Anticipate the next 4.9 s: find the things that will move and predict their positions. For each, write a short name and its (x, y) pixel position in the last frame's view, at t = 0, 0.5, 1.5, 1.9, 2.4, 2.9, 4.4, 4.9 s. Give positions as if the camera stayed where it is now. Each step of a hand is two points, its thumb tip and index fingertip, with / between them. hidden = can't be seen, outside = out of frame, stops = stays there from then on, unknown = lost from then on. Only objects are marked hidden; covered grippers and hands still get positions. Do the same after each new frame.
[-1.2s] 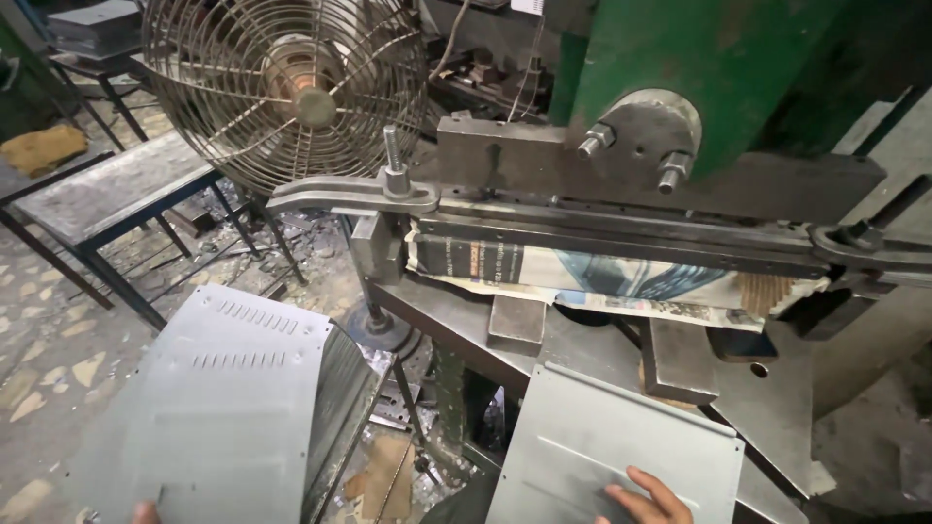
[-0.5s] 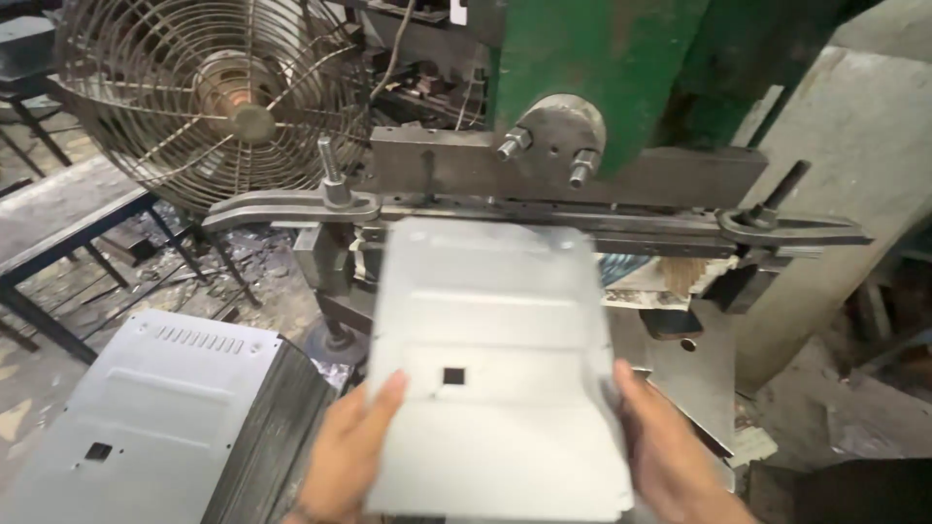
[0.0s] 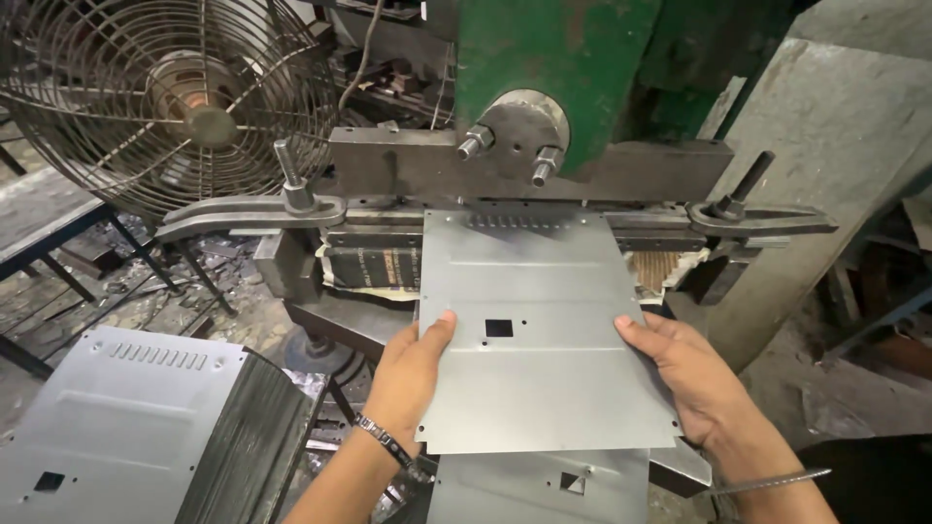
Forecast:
grey louvered metal panel: (536, 323) (537, 320) (455, 436) (472, 395) (541, 321) (548, 322) (528, 500) (528, 500)
grey louvered metal panel: (109, 451) (109, 451) (109, 451) (109, 451) (109, 451) (109, 451) (109, 451) (151, 463)
left hand: (445, 315)/(447, 326) (446, 312)/(466, 317) (470, 309)/(444, 346) (512, 349)/(491, 285) (452, 301)/(456, 291) (456, 303)/(462, 290) (309, 391)/(266, 366) unknown
right hand: (620, 319)/(600, 326) (619, 317)/(601, 324) (677, 353)/(573, 378) (561, 401)/(537, 392) (632, 321)/(604, 327) (634, 322)/(604, 328) (591, 504)/(626, 470) (541, 508)/(563, 472)

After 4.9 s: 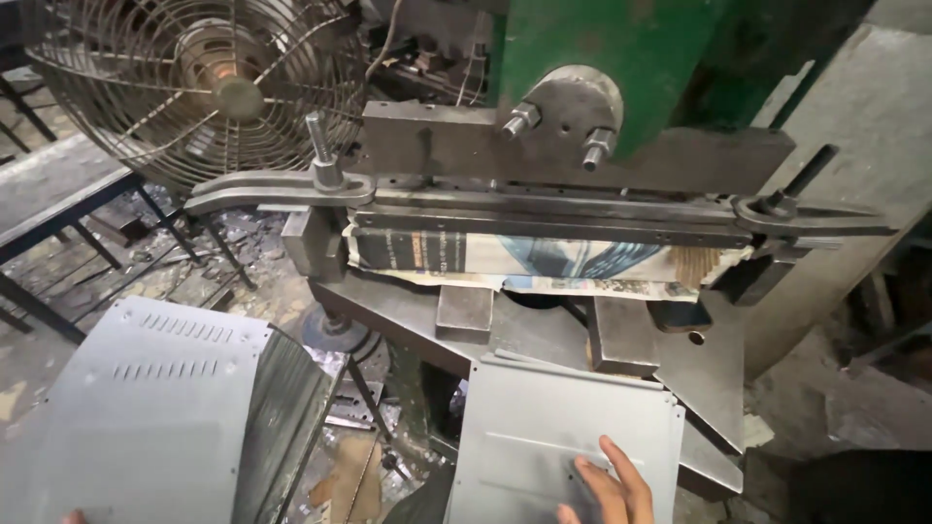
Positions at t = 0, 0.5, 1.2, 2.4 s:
grey louvered metal panel: (185, 429) (206, 437) (604, 324) (595, 351)
right hand: (562, 500)/(587, 466) (574, 462)/(561, 446) (667, 311)/(641, 313) (658, 347)/(632, 338)

